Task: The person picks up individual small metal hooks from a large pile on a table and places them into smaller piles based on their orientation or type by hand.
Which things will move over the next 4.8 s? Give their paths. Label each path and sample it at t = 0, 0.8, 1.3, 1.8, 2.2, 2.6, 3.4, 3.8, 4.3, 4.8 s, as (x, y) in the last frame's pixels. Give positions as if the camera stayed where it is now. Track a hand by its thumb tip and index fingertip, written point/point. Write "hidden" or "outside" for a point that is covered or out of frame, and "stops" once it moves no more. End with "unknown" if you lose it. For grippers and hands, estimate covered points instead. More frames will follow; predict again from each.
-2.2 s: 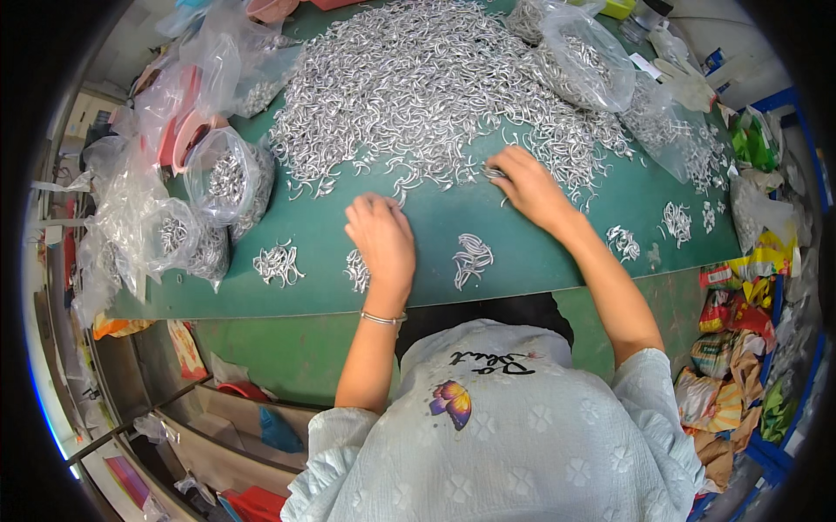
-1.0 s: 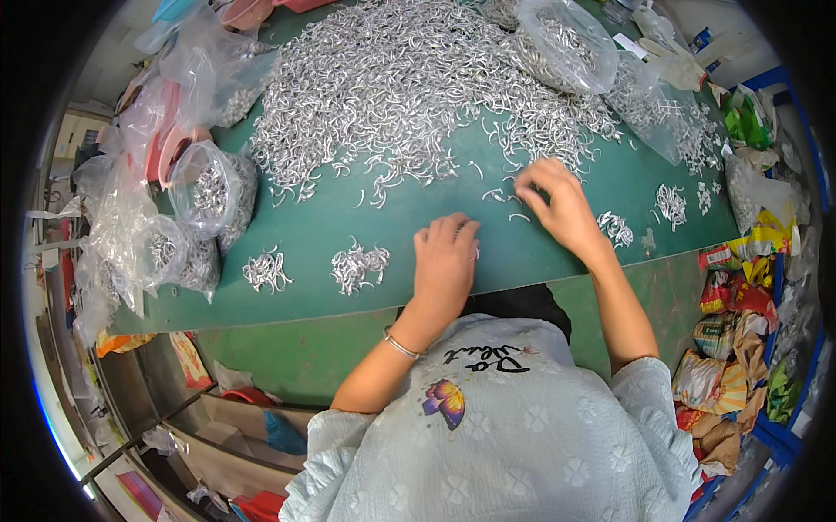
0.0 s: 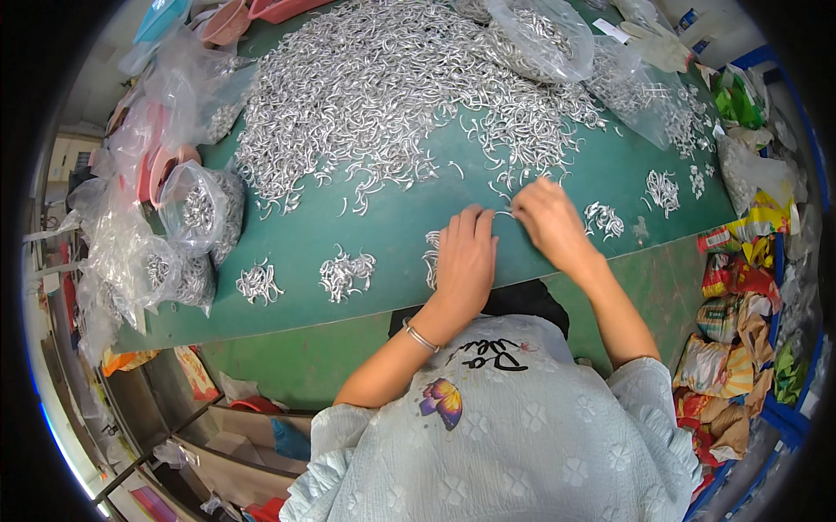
small curved silver hook: (504, 213) (515, 223) (498, 220) (497, 232) (492, 237) stops
left hand: (493, 240)/(493, 211) (508, 246)/(517, 229) (487, 241)/(495, 228) (492, 248)/(499, 232) (484, 248)/(489, 237) (486, 245)/(492, 232) (498, 256)/(508, 238) stops
right hand: (516, 210)/(519, 208) (464, 172)/(471, 162) (464, 130)/(469, 121) (486, 144)/(486, 132) (475, 182)/(478, 173) (479, 153)/(480, 135) (446, 179)/(436, 166) (480, 116)/(476, 105) (481, 185)/(487, 180) (482, 151)/(484, 143)

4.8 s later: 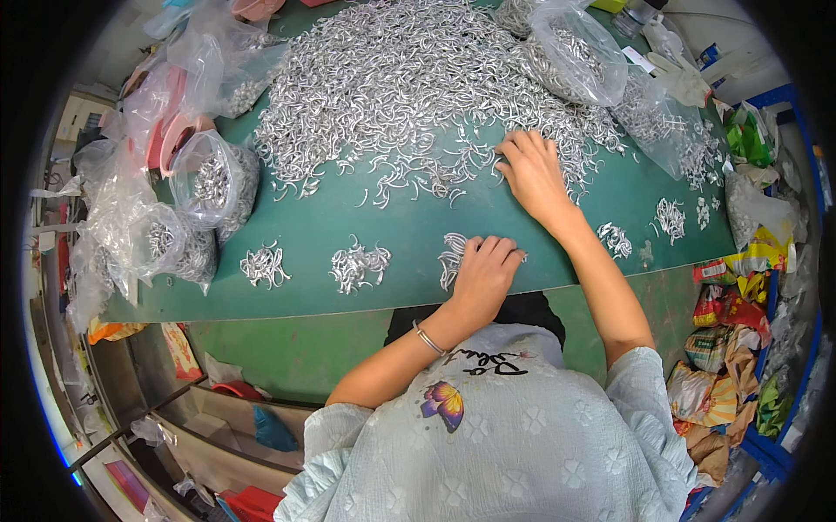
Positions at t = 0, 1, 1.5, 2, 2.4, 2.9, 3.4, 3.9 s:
right hand: (504, 161)/(507, 153) (486, 171)/(482, 151) (492, 163)/(487, 144) (497, 139)/(488, 128) (510, 142)/(500, 129) (495, 164)/(491, 154) (492, 153)/(494, 146) (525, 202)/(529, 197)

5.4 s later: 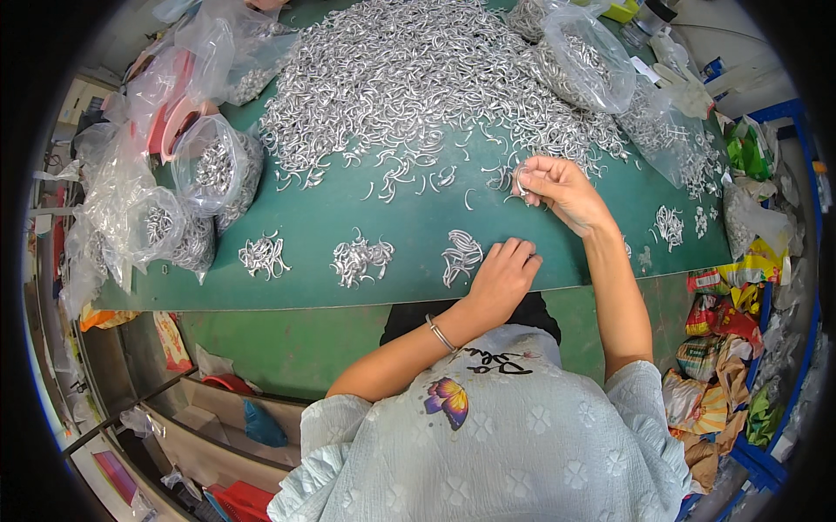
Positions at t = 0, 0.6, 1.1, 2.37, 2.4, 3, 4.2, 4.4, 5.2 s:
small curved silver hook: hidden hidden hidden hidden hidden hidden (434, 185) (465, 191) (521, 220)
right hand: (518, 176)/(515, 179) (519, 176)/(516, 173) (520, 199)/(516, 192) (505, 186)/(506, 175) (508, 182)/(510, 173) (476, 189)/(471, 164) (441, 187)/(435, 178) (473, 194)/(473, 185) (533, 223)/(532, 220)

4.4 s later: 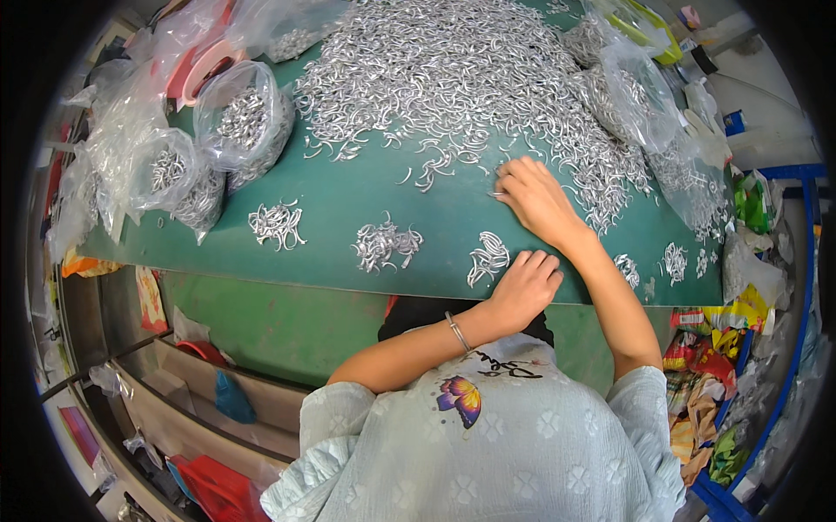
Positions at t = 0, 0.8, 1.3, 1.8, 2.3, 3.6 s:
small curved silver hook: (496, 194) (544, 233) hidden hidden hidden hidden
small curved silver hook: hidden hidden hidden (449, 174) (553, 236) hidden
right hand: (503, 199)/(505, 190) (555, 238)/(554, 234) (486, 178)/(484, 167) (454, 181)/(459, 172) (549, 232)/(548, 225) (502, 158)/(506, 146)

